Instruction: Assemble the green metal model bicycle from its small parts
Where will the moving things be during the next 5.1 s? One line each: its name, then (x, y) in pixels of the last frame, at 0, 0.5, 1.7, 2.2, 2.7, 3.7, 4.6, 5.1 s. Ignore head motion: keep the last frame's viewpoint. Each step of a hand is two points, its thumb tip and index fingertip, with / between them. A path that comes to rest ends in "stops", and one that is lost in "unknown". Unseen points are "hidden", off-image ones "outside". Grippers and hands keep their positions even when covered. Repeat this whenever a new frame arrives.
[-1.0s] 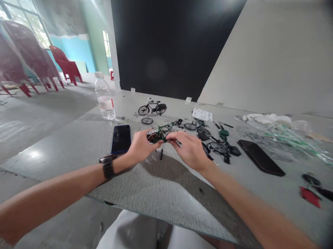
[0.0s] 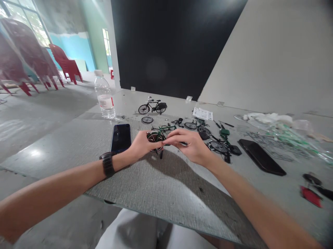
green model bicycle frame with rear wheel: (157, 137) (158, 137) (157, 139) (157, 134) (153, 129) (155, 130) stops
left hand: (164, 144)/(162, 145) (165, 147)/(162, 144) (165, 133)/(162, 142) (167, 143)/(158, 135) (161, 135)/(154, 131) (162, 136)/(156, 133) stops
right hand: (170, 142)/(163, 144) (170, 142)/(165, 146) (170, 140)/(166, 146) (172, 133)/(171, 133) (161, 153)/(160, 157) (175, 135)/(170, 136) (171, 137)/(166, 136) (173, 137)/(166, 136)

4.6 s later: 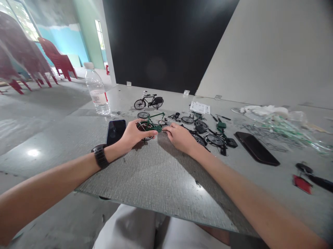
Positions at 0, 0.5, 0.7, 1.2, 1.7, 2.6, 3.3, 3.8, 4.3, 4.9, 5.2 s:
right hand: (168, 131)/(162, 130) (170, 132)/(163, 130) (170, 132)/(163, 130) (170, 133)/(163, 131) (172, 128)/(165, 127) (166, 134)/(160, 131) (165, 134)/(159, 130) (168, 132)/(158, 126) (171, 132)/(158, 124) (168, 132)/(159, 130) (165, 132)/(158, 130)

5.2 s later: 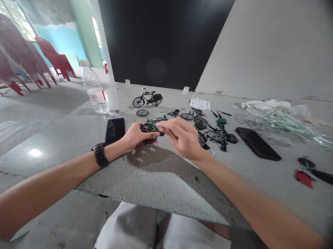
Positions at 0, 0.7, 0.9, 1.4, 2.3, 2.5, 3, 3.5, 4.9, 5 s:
green model bicycle frame with rear wheel: (151, 129) (152, 129) (152, 129) (151, 129) (152, 129) (153, 127) (154, 126) (153, 122) (155, 130) (155, 129)
small black screwdriver: hidden hidden (179, 131) (176, 130) hidden hidden hidden (173, 128) hidden hidden
left hand: (161, 133)/(154, 131) (161, 134)/(155, 130) (160, 133)/(154, 131) (160, 133)/(156, 132) (157, 123)/(155, 127) (158, 126)/(155, 124) (158, 126)/(155, 122) (158, 127)/(154, 120) (152, 124)/(148, 131) (151, 123)/(147, 130)
right hand: (164, 129)/(156, 127) (165, 128)/(159, 126) (168, 127)/(159, 125) (166, 127)/(162, 130) (160, 133)/(160, 131) (162, 131)/(162, 129) (168, 123)/(170, 123) (167, 122)/(168, 131) (166, 120)/(170, 126) (167, 121)/(170, 127)

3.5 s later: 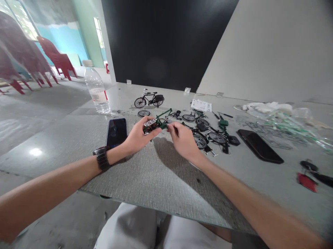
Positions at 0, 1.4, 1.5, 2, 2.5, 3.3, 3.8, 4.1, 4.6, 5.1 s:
green model bicycle frame with rear wheel: (155, 123) (157, 131) (157, 130) (154, 128) (150, 129) (147, 131) (153, 138) (155, 138) (152, 130) (152, 131)
small black screwdriver: (175, 129) hidden hidden hidden (168, 137) hidden hidden (178, 131) hidden hidden
left hand: (160, 128)/(156, 121) (154, 125)/(150, 132) (153, 124)/(149, 131) (149, 118)/(145, 127) (151, 123)/(150, 126) unknown
right hand: (169, 123)/(170, 132) (168, 122)/(172, 127) (169, 122)/(172, 128) (165, 124)/(165, 130) (155, 134)/(155, 134) (155, 140)/(151, 137) (163, 138)/(159, 133) (161, 137)/(163, 134) (160, 133)/(163, 137) (159, 133)/(164, 139)

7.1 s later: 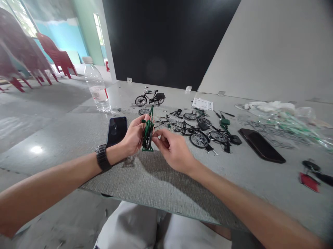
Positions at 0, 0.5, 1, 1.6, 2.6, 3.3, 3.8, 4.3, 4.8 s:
green model bicycle frame with rear wheel: (148, 131) (157, 136) (154, 130) (156, 131) (154, 127) (151, 129) (141, 115) (140, 115) (148, 123)
small black screwdriver: (164, 140) (169, 136) (173, 132) hidden (195, 118) (220, 120) (203, 120) (225, 114) hidden
left hand: (153, 121)/(151, 123) (157, 119)/(160, 125) (151, 115)/(148, 127) (151, 115)/(154, 124) (161, 126)/(159, 125) (155, 120)/(158, 119) (136, 99)/(142, 103) (138, 102)/(140, 104) (147, 109)/(151, 112)
right hand: (153, 138)/(153, 139) (162, 133)/(161, 128) (167, 129)/(169, 132) (160, 133)/(163, 127) (190, 115)/(189, 117) (209, 123)/(211, 125) (196, 121)/(196, 124) (220, 114)/(217, 114) (232, 132)/(231, 131)

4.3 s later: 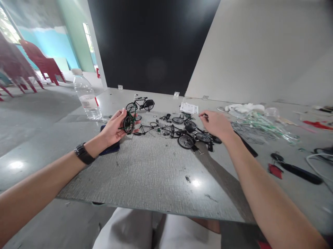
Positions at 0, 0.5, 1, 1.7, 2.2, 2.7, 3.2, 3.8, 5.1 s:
green model bicycle frame with rear wheel: (130, 122) (137, 129) (139, 131) (141, 133) (141, 133) (145, 137) (148, 138) (148, 140) (148, 142)
small black screwdriver: (206, 117) hidden hidden hidden hidden (174, 125) (170, 132) (168, 133) (167, 137)
left hand: (128, 109)/(130, 111) (136, 115)/(141, 118) (136, 116)/(143, 121) (140, 120)/(146, 124) (141, 121)/(146, 124) (147, 129)/(151, 130) (151, 136)/(149, 135) (149, 133)/(148, 135) (153, 136)/(154, 139)
right hand: (202, 117)/(200, 117) (214, 132)/(213, 132) (205, 129)/(205, 128) (186, 119)/(186, 120) (188, 115)/(188, 116) (168, 122)/(168, 123) (158, 130)/(156, 129) (156, 131)/(154, 130) (155, 133)/(151, 129)

